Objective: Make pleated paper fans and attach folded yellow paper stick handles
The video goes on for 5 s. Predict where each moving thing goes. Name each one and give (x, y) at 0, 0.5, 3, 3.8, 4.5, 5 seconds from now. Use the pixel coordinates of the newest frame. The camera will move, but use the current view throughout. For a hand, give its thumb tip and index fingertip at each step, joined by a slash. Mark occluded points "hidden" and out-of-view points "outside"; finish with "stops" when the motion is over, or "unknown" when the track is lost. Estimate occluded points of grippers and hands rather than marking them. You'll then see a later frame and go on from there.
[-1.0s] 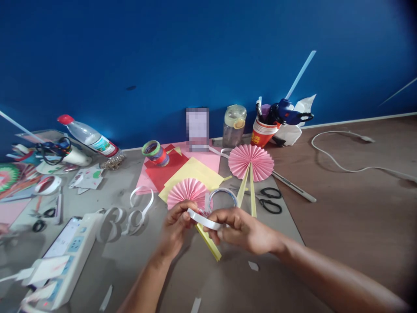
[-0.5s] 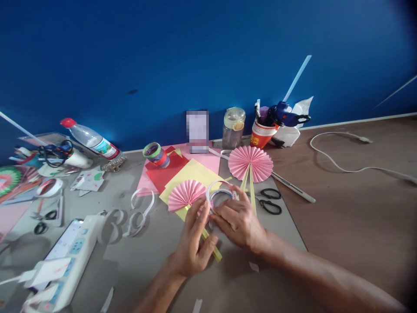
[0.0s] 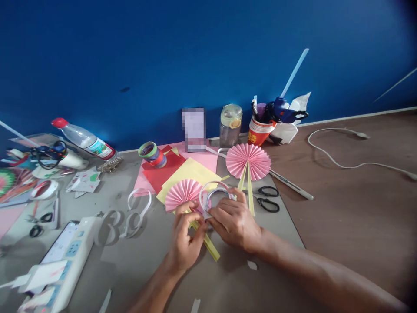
white double-sided tape strip: (207, 185) (203, 185) (197, 190) (201, 190) stops
left hand: (201, 222)/(202, 220) (185, 218)/(186, 218) (184, 217)/(192, 211) (200, 231)/(210, 212) stops
right hand: (212, 215)/(216, 220) (217, 214)/(218, 220) (234, 182)/(225, 178) (215, 212)/(213, 220) stops

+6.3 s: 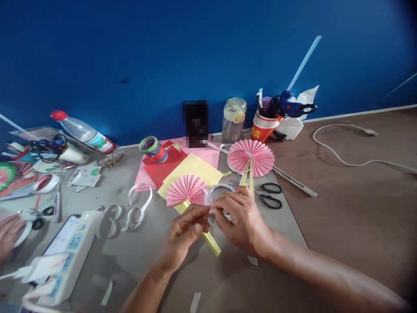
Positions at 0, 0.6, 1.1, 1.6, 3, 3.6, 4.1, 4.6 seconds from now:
white double-sided tape strip: (207, 196) (208, 195) (208, 196) (201, 207) (202, 230) (209, 250) (203, 233) (210, 237)
left hand: (201, 225)/(208, 208) (204, 229)/(212, 211) (200, 223)/(207, 213) (199, 219)/(203, 216) (197, 220)/(193, 227) (210, 262)/(206, 256) (196, 240)/(190, 242) (208, 243)/(204, 247)
right hand: (218, 206)/(215, 214) (221, 209)/(218, 216) (220, 213)/(217, 219) (220, 216)/(220, 220) (217, 240)/(210, 238) (213, 238)/(202, 237) (219, 231)/(210, 227) (221, 257)/(222, 255)

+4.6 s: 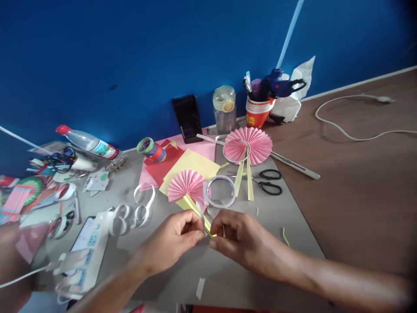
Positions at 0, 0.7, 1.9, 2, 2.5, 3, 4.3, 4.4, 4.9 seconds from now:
white double-sided tape strip: (205, 227) (213, 222) (209, 228) (207, 224) (205, 218) (201, 222) (200, 213) stops
left hand: (203, 233)/(199, 236) (209, 240)/(205, 237) (196, 216)/(198, 225) (197, 214)/(197, 222) (198, 215)/(196, 217) (196, 221)/(195, 222) (191, 207)/(191, 213) (191, 206)/(192, 211) (185, 199)/(186, 205)
right hand: (216, 244)/(217, 243) (220, 232)/(207, 217) (214, 229)/(210, 227) (215, 228)/(211, 225) (212, 225)/(209, 220) (207, 228)/(204, 226) (207, 222)/(202, 222) stops

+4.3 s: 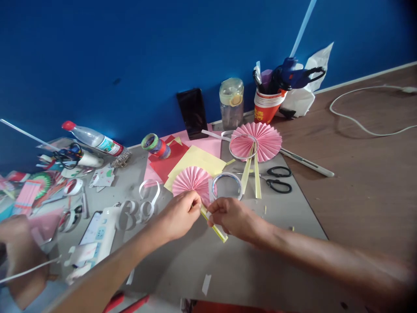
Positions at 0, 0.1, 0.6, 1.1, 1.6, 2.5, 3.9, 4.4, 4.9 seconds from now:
left hand: (196, 205)/(196, 210) (196, 203)/(197, 209) (190, 196)/(190, 202) (195, 196)/(194, 202) (196, 198)/(196, 206) (193, 196)/(194, 198) (192, 196)/(192, 193) (194, 195)/(194, 192) (187, 189)/(187, 190)
right hand: (213, 220)/(207, 219) (212, 219)/(206, 217) (212, 220)/(209, 217) (214, 219)/(212, 217) (214, 219)/(212, 217) (211, 218)/(210, 212) (214, 224)/(207, 216) (213, 223)/(203, 206) (215, 223)/(204, 209)

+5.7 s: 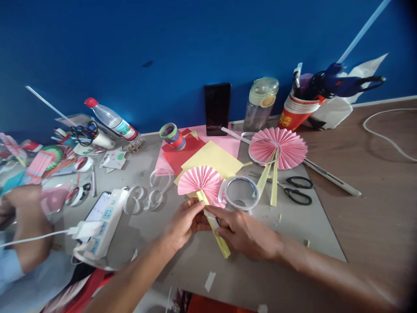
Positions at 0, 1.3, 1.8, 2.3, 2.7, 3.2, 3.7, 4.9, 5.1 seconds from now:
left hand: (207, 202)/(205, 206) (207, 207)/(201, 211) (208, 206)/(203, 209) (209, 206)/(205, 208) (209, 207)/(208, 209) (210, 207)/(209, 208) (210, 205)/(209, 208) (212, 207)/(208, 211) (214, 208)/(210, 212)
right hand: (221, 231)/(203, 209) (215, 234)/(215, 241) unknown

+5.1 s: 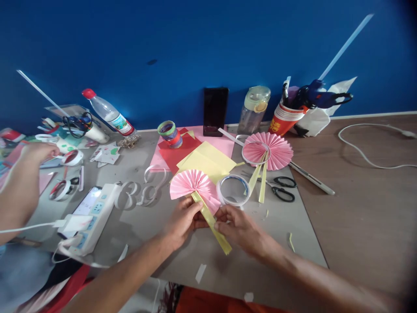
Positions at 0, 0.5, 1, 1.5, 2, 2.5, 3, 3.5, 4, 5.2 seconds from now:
pink pleated fan with yellow handles: (194, 190) (197, 192) (192, 200) (188, 198) (187, 196) (189, 193) (190, 223) (205, 217) (209, 226) (192, 243)
left hand: (209, 202)/(204, 206) (199, 208)/(208, 205) (207, 212)/(203, 217) (202, 208)/(198, 216) (201, 207)/(198, 213) (196, 219)/(203, 215) (190, 274)/(205, 269) (207, 233)/(211, 240) (207, 230)/(212, 235) (201, 234)/(204, 232)
right hand: (219, 227)/(217, 222) (217, 224)/(219, 220) (216, 232)/(215, 228) (222, 237)/(218, 232) (219, 222)/(215, 228) (221, 215)/(216, 221) (233, 231)/(225, 236) (238, 232)/(231, 237) (238, 233)/(232, 233) (242, 234)/(235, 224)

